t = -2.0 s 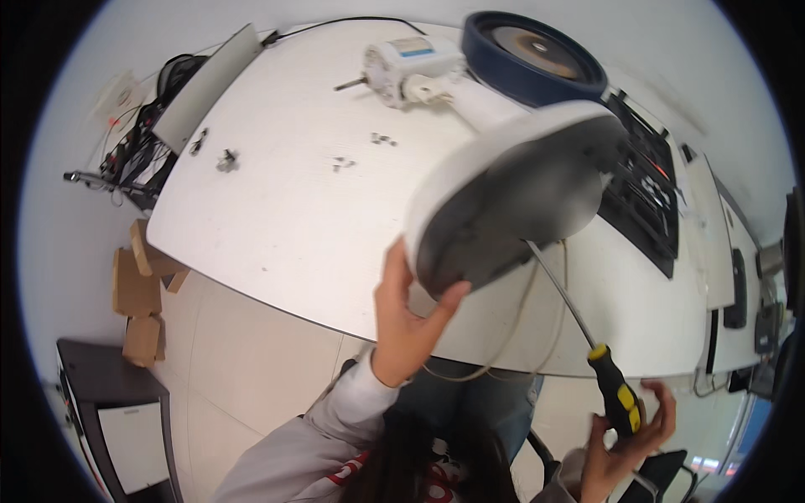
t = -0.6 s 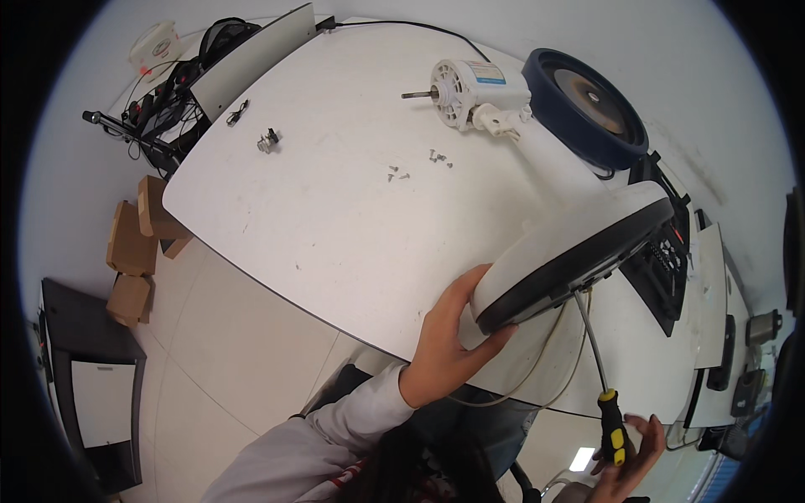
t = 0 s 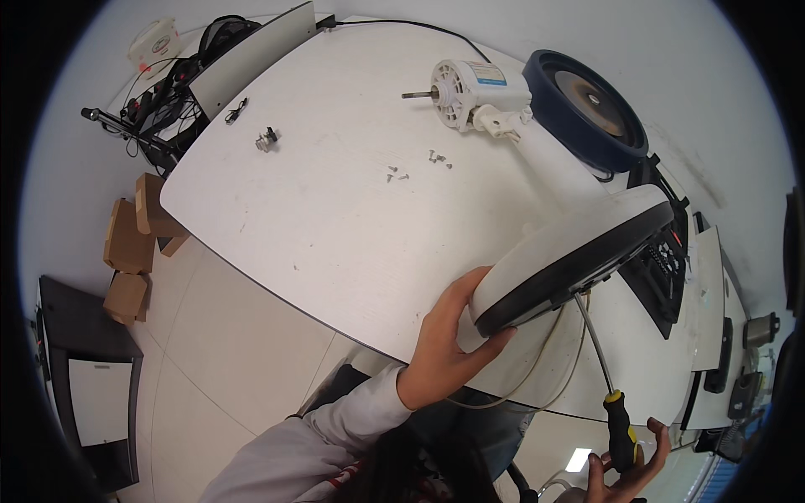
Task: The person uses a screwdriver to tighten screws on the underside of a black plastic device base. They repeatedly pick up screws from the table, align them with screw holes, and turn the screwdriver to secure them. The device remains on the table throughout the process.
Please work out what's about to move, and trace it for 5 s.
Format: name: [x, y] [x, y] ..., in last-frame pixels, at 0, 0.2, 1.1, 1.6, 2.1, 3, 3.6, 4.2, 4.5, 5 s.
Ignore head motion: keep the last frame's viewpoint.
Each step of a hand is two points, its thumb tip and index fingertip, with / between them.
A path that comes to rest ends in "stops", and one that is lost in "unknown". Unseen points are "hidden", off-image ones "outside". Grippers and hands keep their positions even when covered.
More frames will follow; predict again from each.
black and yellow screwdriver: [614, 397] [618, 397] [614, 399] [614, 392] [607, 389] [600, 393] [585, 394] [587, 445] [580, 447] [575, 444]
small silver screw: hidden hidden hidden hidden hidden [413, 135] [447, 322] [537, 361] stops
right hand: [610, 453]/[655, 430] [611, 455]/[657, 434] [623, 460]/[657, 438] [619, 450]/[644, 424] [611, 451]/[632, 433] [614, 454]/[616, 439] [595, 461]/[610, 434] [622, 492]/[617, 461] [621, 486]/[616, 456] [618, 481]/[613, 453]

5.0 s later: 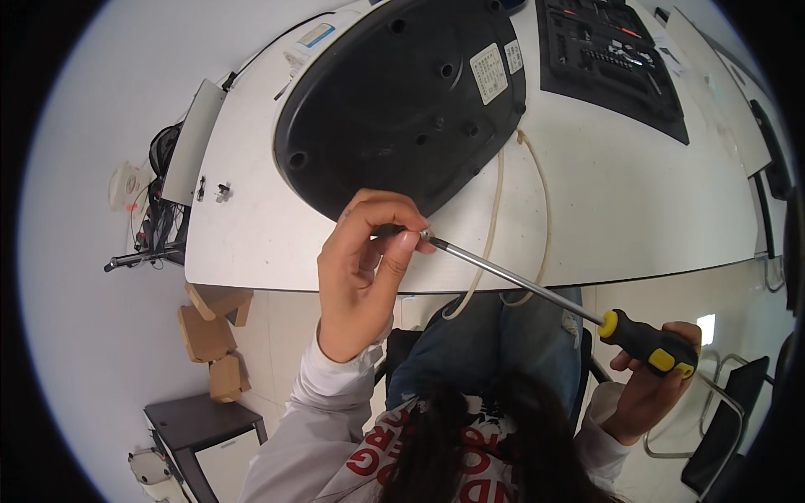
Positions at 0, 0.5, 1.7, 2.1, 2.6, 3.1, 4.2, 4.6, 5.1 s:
black and yellow screwdriver: [608, 324] [603, 317] [597, 320] [597, 318] [592, 316] [595, 319] [581, 272] [558, 248] [555, 244]
small silver screw: [425, 235] [423, 231] [436, 250] [435, 245] [436, 239] [442, 243] [478, 144] [491, 142] [496, 135]
left hand: [416, 233]/[417, 222] [413, 229]/[417, 219] [429, 246]/[436, 242] [428, 243]/[436, 236] [429, 237]/[435, 232] [438, 242]/[439, 236] [390, 248]/[325, 231] [381, 220]/[290, 202] [377, 220]/[292, 202]
right hand: [684, 366]/[672, 321] [682, 357]/[667, 313] [681, 353]/[668, 313] [677, 353]/[667, 312] [672, 358]/[663, 313] [670, 357]/[648, 323] [627, 335]/[643, 296] [596, 327]/[621, 285] [587, 324]/[621, 281]

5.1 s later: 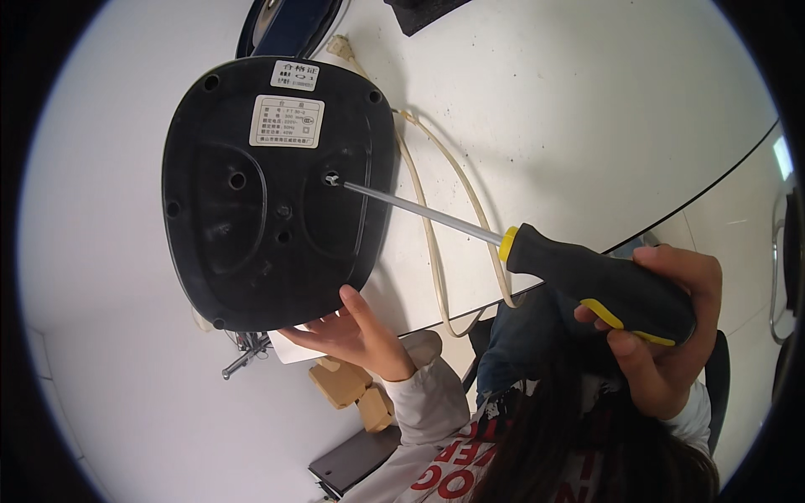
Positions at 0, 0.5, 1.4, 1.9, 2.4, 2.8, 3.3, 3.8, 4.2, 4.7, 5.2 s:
black and yellow screwdriver: [507, 244] [479, 248] [476, 243] [459, 239] [447, 244] [464, 233] [487, 235] [471, 250] [506, 236] [541, 225] [551, 203]
right hand: [595, 340]/[640, 250] [594, 369]/[637, 266] [585, 367]/[629, 260] [563, 355]/[611, 252] [546, 397]/[638, 273] [569, 375]/[622, 259] [603, 318]/[641, 227] [580, 364]/[626, 227] [606, 372]/[649, 267] [630, 367]/[688, 257] [644, 361]/[718, 239]

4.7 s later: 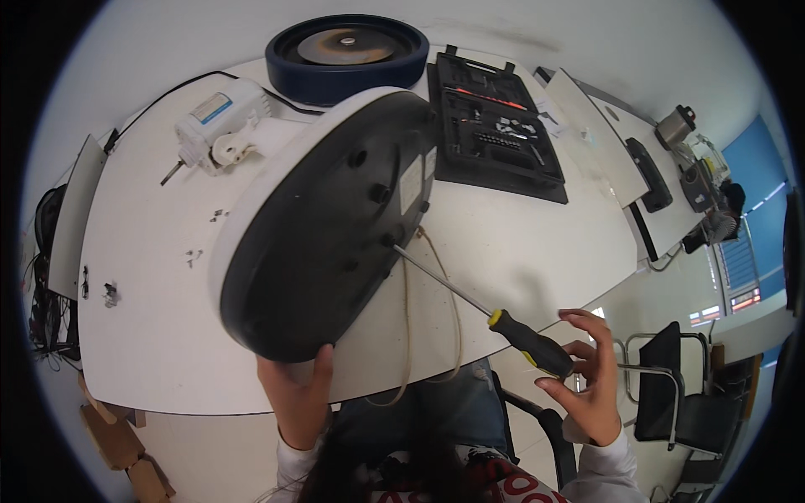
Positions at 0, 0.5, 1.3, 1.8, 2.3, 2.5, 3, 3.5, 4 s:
black and yellow screwdriver: [496, 318] [505, 308] [511, 301] [522, 292] [515, 298] [522, 291] [529, 286] [523, 289] [518, 295]
left hand: [325, 348]/[284, 317] [327, 347]/[288, 319] [319, 357]/[249, 328] [318, 352]/[251, 326] stops
right hand: [542, 379]/[570, 323] [549, 373]/[583, 314] [571, 344]/[582, 310] [583, 332]/[585, 296] [555, 342]/[575, 289] [555, 337]/[580, 286] [565, 342]/[589, 285] [564, 348]/[589, 283] [574, 338]/[579, 288]

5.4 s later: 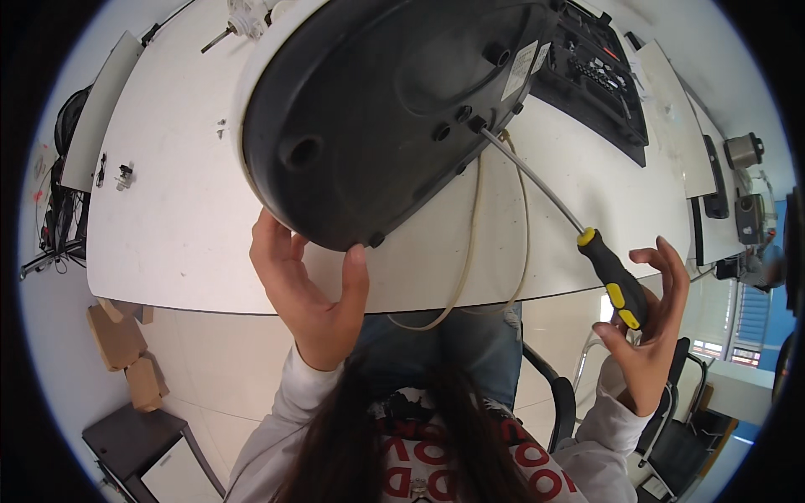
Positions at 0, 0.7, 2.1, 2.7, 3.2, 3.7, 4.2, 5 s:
black and yellow screwdriver: [586, 238] [606, 236] [593, 231] [592, 236] [599, 228] [593, 229] [566, 239] [610, 286]
small silver screw: hidden hidden hidden hidden hidden hidden [220, 130] [215, 175]
left hand: [358, 245]/[277, 200] [373, 248]/[299, 192] [375, 251]/[299, 193] [363, 250]/[294, 196] [367, 249]/[302, 188] [233, 213]/[216, 177] [224, 137]/[218, 131] [220, 194]/[204, 174]
right hand: [608, 311]/[662, 245] [640, 297]/[660, 251] [619, 312]/[663, 245] [615, 309]/[643, 268] [644, 283]/[635, 265] [649, 276]/[626, 253] [620, 291]/[595, 260] [642, 350]/[622, 304]

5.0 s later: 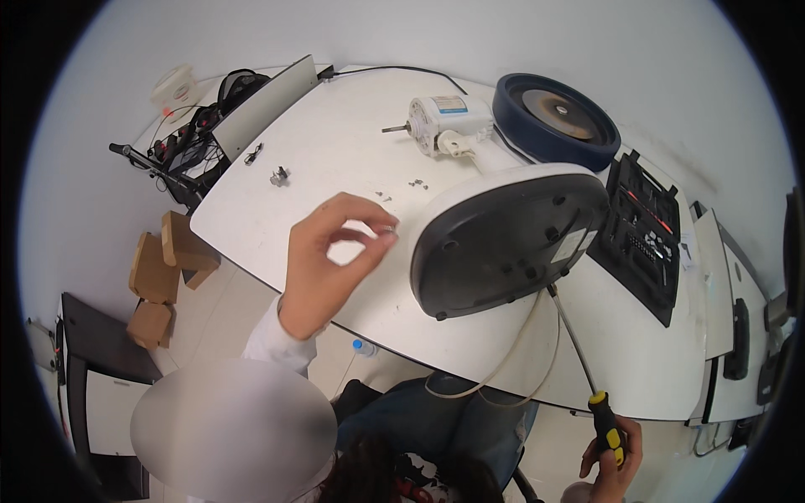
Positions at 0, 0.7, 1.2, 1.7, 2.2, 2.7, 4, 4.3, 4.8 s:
black and yellow screwdriver: [597, 399] [561, 434] [551, 437] [534, 443] [573, 385] [566, 371] [585, 349] [585, 351] [578, 353]
small silver screw: [395, 231] [465, 335] [451, 350] [451, 339] [555, 290] [557, 277] hidden hidden hidden
left hand: [391, 243]/[390, 227] [454, 344]/[468, 325] [444, 358]/[455, 344] [455, 361]/[452, 294] [422, 310]/[367, 259] [414, 296]/[377, 254] [409, 293]/[369, 250] [410, 294]/[367, 249] [419, 304]/[379, 257]
right hand: [611, 447]/[605, 418] [586, 471]/[591, 433] [594, 467]/[575, 442] [571, 477]/[574, 439] [577, 437]/[604, 421] [568, 429]/[597, 411] [578, 409]/[604, 387] [586, 410]/[608, 387] [579, 412]/[606, 389]

